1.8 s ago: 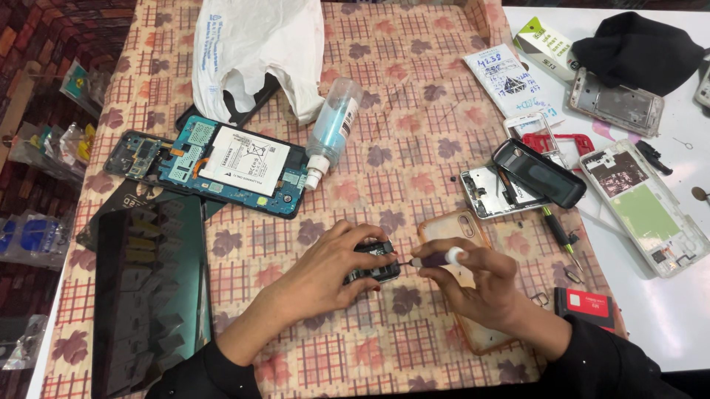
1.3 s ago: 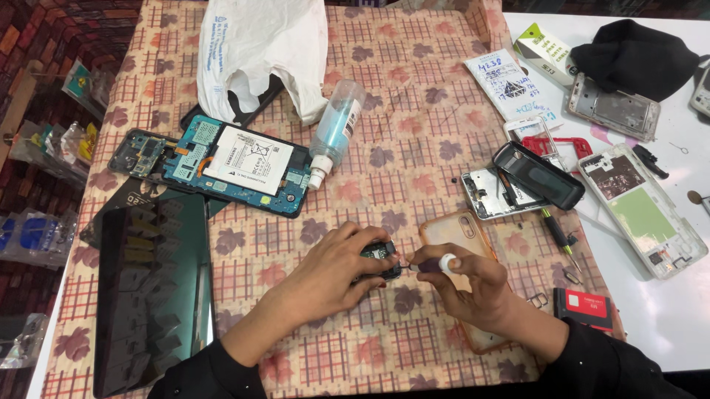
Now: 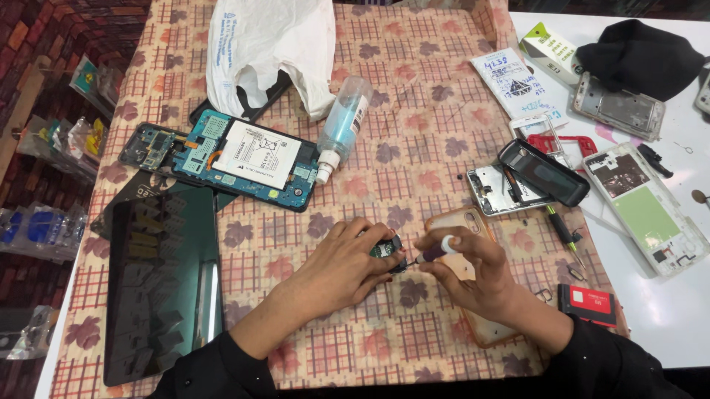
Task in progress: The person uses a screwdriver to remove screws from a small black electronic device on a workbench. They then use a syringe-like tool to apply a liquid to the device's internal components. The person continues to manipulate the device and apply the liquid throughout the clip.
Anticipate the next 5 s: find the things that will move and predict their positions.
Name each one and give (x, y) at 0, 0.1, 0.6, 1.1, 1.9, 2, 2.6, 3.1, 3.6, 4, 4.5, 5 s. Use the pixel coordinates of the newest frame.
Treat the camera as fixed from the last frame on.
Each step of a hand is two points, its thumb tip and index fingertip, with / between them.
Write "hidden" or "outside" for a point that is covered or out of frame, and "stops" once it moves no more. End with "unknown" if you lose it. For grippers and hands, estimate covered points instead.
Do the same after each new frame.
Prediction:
small black mobile phone: (375, 257) (374, 257) (374, 257) (373, 258) (374, 257) (373, 258) (364, 263) (378, 239) (390, 238) stops
purple and white screwdriver: (433, 253) (428, 250) (412, 287) (422, 246) (427, 249) (421, 248) (470, 208) (482, 231) (480, 230) (476, 230) (476, 224) (453, 221)
left hand: (387, 281)/(396, 264) (386, 280)/(398, 264) (385, 281)/(392, 269) (382, 282)/(393, 268) (385, 282)/(394, 265) (381, 283)/(393, 267) (368, 289)/(387, 243) (386, 259)/(378, 210) (386, 291)/(412, 271) (385, 281)/(410, 275) (397, 278)/(418, 265) (383, 260)/(417, 264)
right hand: (428, 269)/(452, 242) (430, 268)/(447, 243) (405, 290)/(418, 284) (423, 262)/(442, 226) (410, 269)/(435, 239) (416, 268)/(439, 239) (464, 227)/(501, 182) (486, 252)/(491, 200) (483, 250)/(492, 205) (480, 252)/(489, 203) (476, 247)/(488, 193) (444, 246)/(474, 192)

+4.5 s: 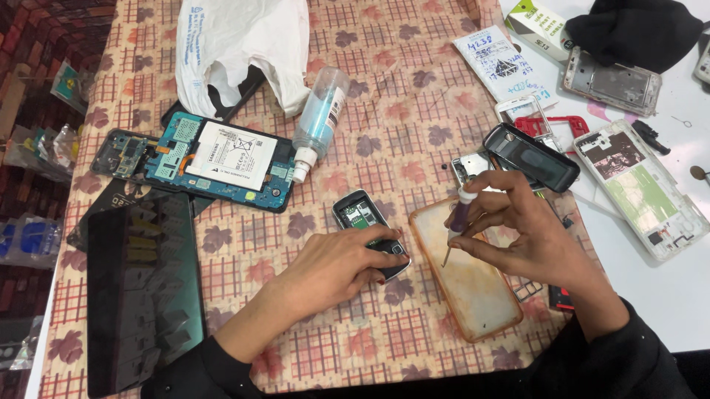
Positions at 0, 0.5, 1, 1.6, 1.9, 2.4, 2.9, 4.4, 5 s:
purple and white screwdriver: (459, 218) (435, 216) (439, 214) (439, 215) (437, 215) (436, 216) (437, 218) (431, 226) (439, 218)
left hand: (380, 277)/(402, 262) (366, 258)/(402, 260) (396, 269)/(406, 243) (386, 268)/(408, 246) (387, 267)/(406, 246) (391, 264)/(403, 245) (403, 267)/(403, 244) (387, 273)/(406, 240) (387, 261)/(396, 226)
right hand: (460, 242)/(470, 185) (427, 242)/(456, 184) (430, 235)/(466, 183) (429, 237)/(461, 185) (428, 238)/(460, 185) (430, 240)/(458, 187) (432, 243)/(457, 188) (428, 253)/(444, 199) (433, 241)/(460, 189)

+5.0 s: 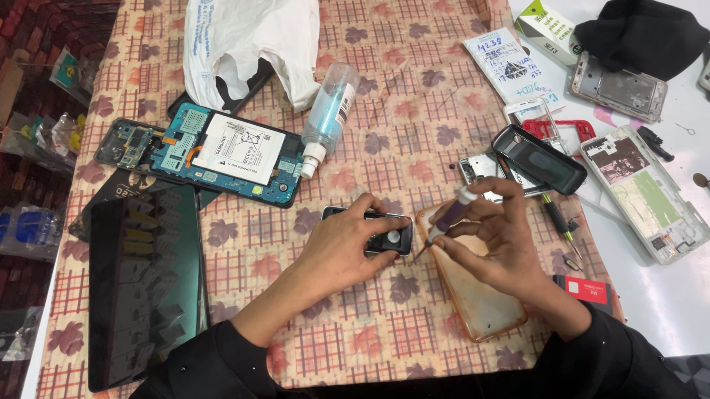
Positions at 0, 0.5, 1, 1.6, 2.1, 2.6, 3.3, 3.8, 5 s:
purple and white screwdriver: (448, 218) (449, 210) (451, 210) (453, 211) (453, 215) (450, 224) (431, 246) (428, 245) (479, 215)
left hand: (393, 260)/(403, 226) (393, 261)/(403, 228) (393, 261)/(403, 228) (395, 261)/(404, 228) (394, 262)/(403, 228) (394, 262)/(401, 228) (395, 251)/(403, 231) (392, 256)/(400, 242) (400, 287)/(404, 236)
right hand: (441, 241)/(470, 190) (444, 229)/(476, 185) (445, 229)/(480, 184) (446, 229)/(482, 186) (447, 233)/(481, 192) (443, 243)/(479, 206) (428, 263)/(452, 239) (427, 264)/(451, 236) (477, 233)/(503, 187)

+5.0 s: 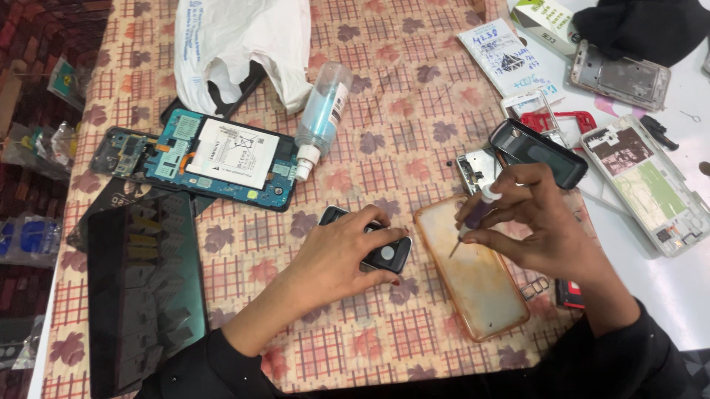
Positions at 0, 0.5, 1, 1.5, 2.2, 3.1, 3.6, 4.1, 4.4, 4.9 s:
purple and white screwdriver: (475, 216) (488, 215) (489, 208) (451, 214) (447, 214) (432, 249) (431, 255) (424, 258) (429, 256) (434, 271)
left hand: (397, 290)/(400, 238) (390, 290)/(399, 245) (381, 274)/(395, 259) (376, 272)/(395, 258) (373, 274)/(389, 262) (372, 277)/(390, 263) (370, 276)/(391, 263) (368, 277)/(391, 263) (368, 278)/(386, 266) (365, 288)/(389, 262)
right hand: (474, 234)/(498, 187) (489, 233)/(494, 186) (488, 225)/(505, 176) (447, 229)/(479, 190) (442, 228)/(477, 190) (429, 262)/(466, 229) (425, 272)/(452, 244) (422, 276)/(450, 252) (425, 274)/(451, 254) (418, 284)/(449, 258)

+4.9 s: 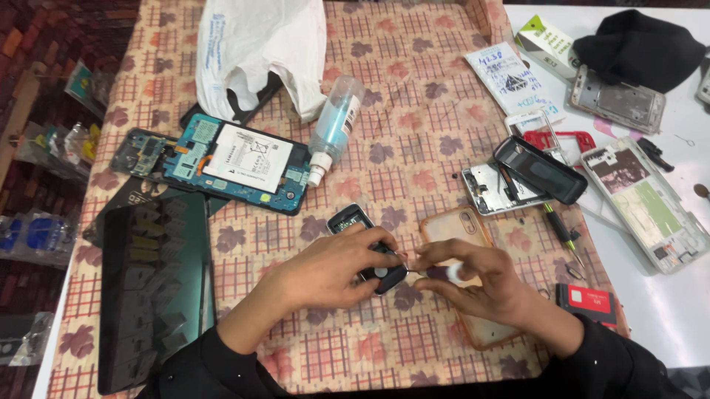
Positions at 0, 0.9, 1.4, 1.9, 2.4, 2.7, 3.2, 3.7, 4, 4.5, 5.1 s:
small black mobile phone: (367, 248) (370, 263) (380, 292) (378, 273) (385, 279) (385, 279) (381, 278) (385, 273) (383, 271) (383, 276) (390, 268)
purple and white screwdriver: (438, 272) (441, 249) (445, 233) (443, 256) (446, 253) (449, 246) (488, 227) (470, 239) (451, 254) (441, 253) (453, 245)
left hand: (372, 289)/(395, 265) (370, 306)/(393, 268) (399, 329)/(403, 278) (403, 306)/(398, 255) (406, 309)/(402, 261) (406, 309)/(402, 263) (405, 305)/(397, 262) (406, 301)/(401, 258) (404, 298)/(400, 255) (404, 298)/(405, 257) (370, 292)/(422, 248)
right hand: (423, 284)/(453, 257) (439, 266)/(467, 237) (441, 257)/(465, 210) (439, 264)/(453, 243) (443, 261)/(472, 235) (445, 257)/(472, 239) (475, 234)/(518, 223) (464, 251)/(500, 218) (450, 266)/(479, 231) (442, 265)/(467, 237) (453, 257)/(476, 227)

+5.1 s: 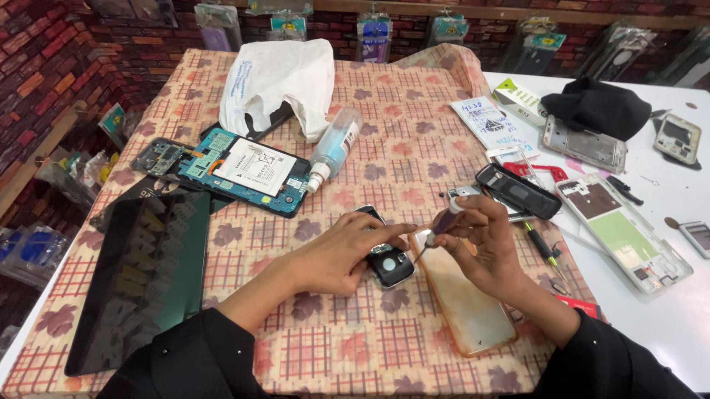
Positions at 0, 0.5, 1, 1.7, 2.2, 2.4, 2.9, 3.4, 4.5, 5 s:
small black mobile phone: (382, 247) (379, 249) (378, 246) (378, 245) (377, 244) (378, 246) (378, 245) (377, 245) (370, 254) (369, 257)
purple and white screwdriver: (442, 225) (436, 236) (435, 239) (432, 246) (434, 244) (430, 252) (440, 236) (429, 246) (442, 214) (462, 197)
left hand: (361, 272)/(412, 226) (360, 277)/(409, 244) (384, 268)/(404, 258) (384, 269)/(404, 261) (384, 268)/(404, 261) (385, 268)/(404, 261) (389, 272)/(404, 261) (388, 272)/(402, 261) (392, 278)/(383, 239) (385, 281)/(387, 242)
right hand: (442, 240)/(461, 203) (436, 255)/(456, 221) (435, 258)/(453, 226) (434, 263)/(449, 231) (428, 267)/(451, 228) (427, 275)/(448, 235) (441, 250)/(460, 216) (433, 261)/(443, 225) (440, 233)/(451, 189) (452, 227)/(442, 203)

